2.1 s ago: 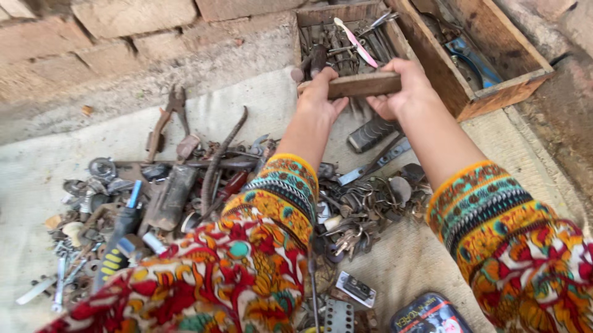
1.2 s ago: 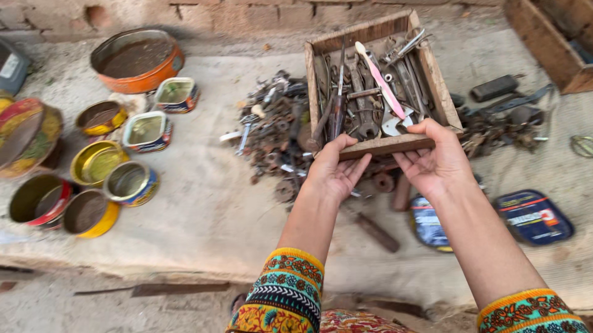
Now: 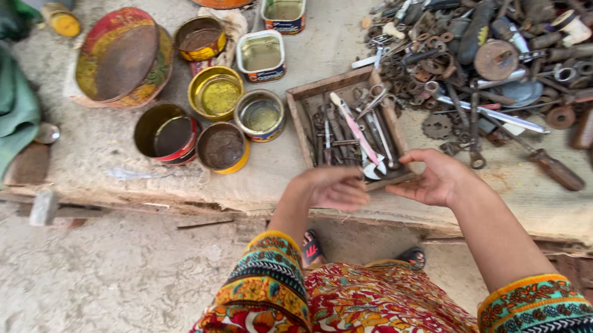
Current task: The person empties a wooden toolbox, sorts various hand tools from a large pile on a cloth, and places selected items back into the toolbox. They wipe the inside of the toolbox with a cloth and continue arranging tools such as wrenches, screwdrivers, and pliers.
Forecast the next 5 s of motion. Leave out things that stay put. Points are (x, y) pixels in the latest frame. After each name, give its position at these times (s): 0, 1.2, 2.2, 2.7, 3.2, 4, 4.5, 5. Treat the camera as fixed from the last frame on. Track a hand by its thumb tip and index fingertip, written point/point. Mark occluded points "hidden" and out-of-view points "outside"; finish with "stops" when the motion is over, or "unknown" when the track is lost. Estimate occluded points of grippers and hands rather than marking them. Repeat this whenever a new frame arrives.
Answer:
bunch of pink toothbrush, scissors and silver wrench: (359, 131) (353, 130) (353, 120) (342, 127) (356, 125) outside outside outside
screwdriver with dark red handle: (318, 143) (314, 141) (312, 168) (312, 167) (315, 161) (498, 21) (503, 35) (535, 31)
left hand: (362, 172)/(359, 186) (330, 145)/(311, 148) (320, 148)/(320, 156) (318, 146)/(321, 155) (314, 132)/(319, 144) (493, 13)/(490, 15) (481, 9)/(463, 8) (374, 97)/(360, 90)
right hand: (402, 162)/(397, 169) (356, 136)/(362, 129) (337, 148)/(376, 132) (337, 155)/(361, 139) (346, 140)/(354, 141) outside outside (407, 112)/(402, 109)

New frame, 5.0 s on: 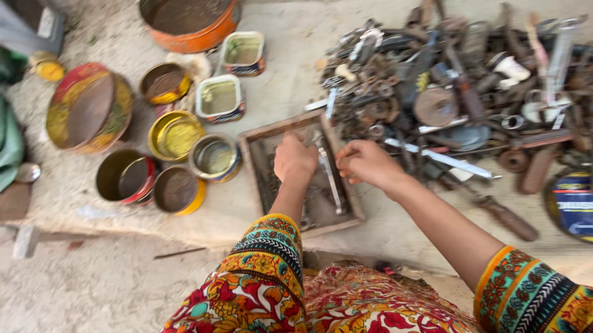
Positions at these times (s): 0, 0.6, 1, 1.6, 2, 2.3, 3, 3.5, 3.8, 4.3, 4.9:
bunch of steel wrenches: (328, 171) (311, 167) (333, 166) (329, 176) (328, 179) (328, 174) (335, 167) (453, 84) (474, 53) (482, 71) (485, 118)
rusty open-ended spanner: hidden (255, 172) (264, 176) (260, 175) (263, 175) (262, 175) (272, 148) (352, 64) (367, 46) (384, 61) (382, 79)
left hand: (310, 148)/(300, 139) (289, 189)/(278, 182) (284, 178)/(271, 179) (279, 180)/(261, 175) (274, 183)/(267, 179) (274, 184)/(267, 181) (285, 153)/(276, 159) (361, 73)/(344, 86) (368, 63)/(351, 64) (370, 80)/(365, 73) (269, 159)/(257, 148)
right hand: (340, 165)/(339, 159) (314, 186)/(319, 173) (329, 184)/(342, 172) (317, 184)/(339, 178) (317, 187)/(334, 182) (313, 164)/(320, 176) (325, 159)/(327, 173) (444, 86)/(445, 98) (464, 61)/(469, 64) (475, 77)/(504, 55) (329, 176)/(333, 163)

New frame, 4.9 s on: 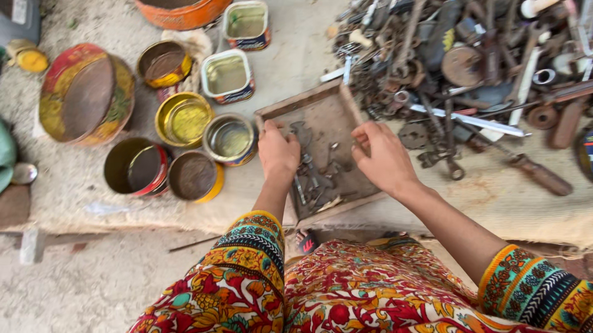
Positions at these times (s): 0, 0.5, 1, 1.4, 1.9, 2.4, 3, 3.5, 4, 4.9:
shallow wooden tray: (322, 152) (322, 152) (322, 152) (322, 152) (322, 152) (322, 152) (322, 152) (322, 152) (322, 152) (322, 108)
large flat rusty spanner: (309, 157) (304, 158) (308, 158) (304, 160) (308, 157) (338, 136) (464, 45) (484, 36) (468, 90) (468, 90)
thin metal rods: (300, 190) (300, 190) hidden hidden hidden (296, 150) (330, 76) (421, 25) hidden hidden
left hand: (289, 136)/(277, 125) (303, 164)/(291, 154) (305, 168)/(297, 158) (303, 178)/(293, 163) (298, 171)/(289, 156) (296, 171)/(286, 161) (346, 88)/(333, 93) (409, 38)/(401, 33) (276, 149)/(259, 140) (299, 98)/(282, 107)
right hand: (356, 150)/(360, 135) (303, 189)/(324, 173) (317, 180)/(327, 175) (311, 182)/(331, 171) (320, 180)/(337, 167) (343, 157)/(347, 152) (458, 75)/(473, 70) (467, 59)/(494, 59) (400, 120)/(420, 94) (372, 136)/(373, 131)

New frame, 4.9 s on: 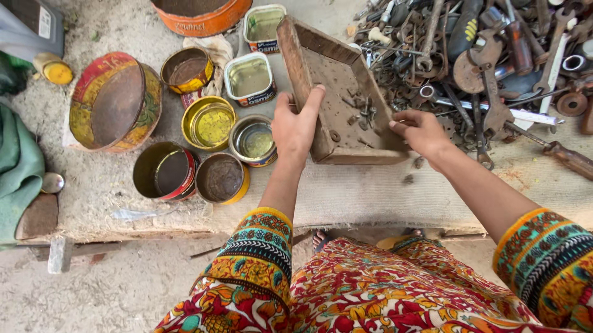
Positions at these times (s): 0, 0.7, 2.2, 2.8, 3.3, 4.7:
shallow wooden tray: (341, 100) (439, 59) (305, 95) (221, 84) (224, 68) (224, 68)
left hand: (321, 90)/(301, 101) (415, 41)/(408, 48) (211, 114)/(233, 126) (214, 126)/(215, 125) (241, 107)/(216, 135) outside
right hand: (391, 124)/(390, 120) (498, 40)/(451, 59) (371, 132)/(351, 99) (282, 89)/(273, 63) (342, 103)/(339, 92) outside

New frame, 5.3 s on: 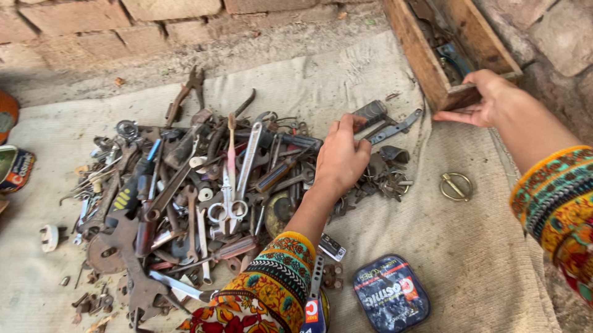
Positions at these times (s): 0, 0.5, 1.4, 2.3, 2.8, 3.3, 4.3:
long deep wooden box: (449, 42) (392, 49) (83, 315) (79, 312) stops
flat rusty scraper blade: (423, 14) (275, 121) outside outside (50, 289) (52, 296) outside
blue-handled pliers: (454, 57) (400, 76) outside outside outside (68, 329) (70, 319)
left hand: (364, 144)/(359, 123) (321, 126)/(301, 123) outside/(59, 325) outside (56, 305)/(72, 279) (53, 300)/(70, 278) outside
right hand: (466, 82)/(453, 96) (422, 113)/(409, 127) outside outside/(64, 324) outside/(77, 322) outside/(85, 323) outside/(59, 304)

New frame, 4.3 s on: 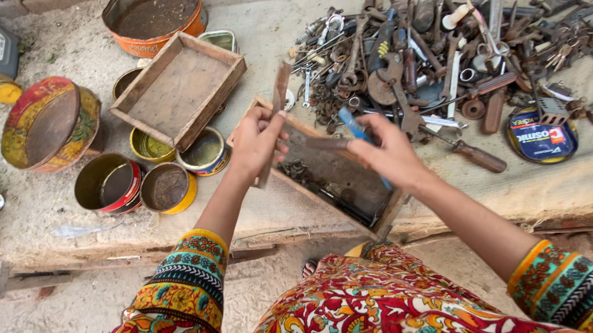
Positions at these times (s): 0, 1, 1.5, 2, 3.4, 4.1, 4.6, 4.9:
long deep wooden box: (320, 171) (320, 171) (321, 161) (315, 156) (429, 12) (435, 10) outside outside
flat rusty scraper blade: (273, 120) (399, 52) stops
blue-handled pliers: (363, 141) (446, 78) stops
black-handled screwdriver: (345, 205) (345, 205) (343, 197) (343, 193) hidden hidden hidden (426, 41)
left hand: (282, 113)/(279, 120) (369, 37)/(361, 50) (261, 141)/(259, 144) (282, 151)/(289, 166) outside/(403, 12) (460, 14)/outside outside outside
right hand: (352, 146)/(354, 129) (454, 31)/(472, 27) (359, 157)/(373, 147) (357, 159)/(367, 155) (487, 18)/(439, 56) (497, 18)/(443, 41) (491, 8)/(446, 34) (434, 26)/(402, 55)

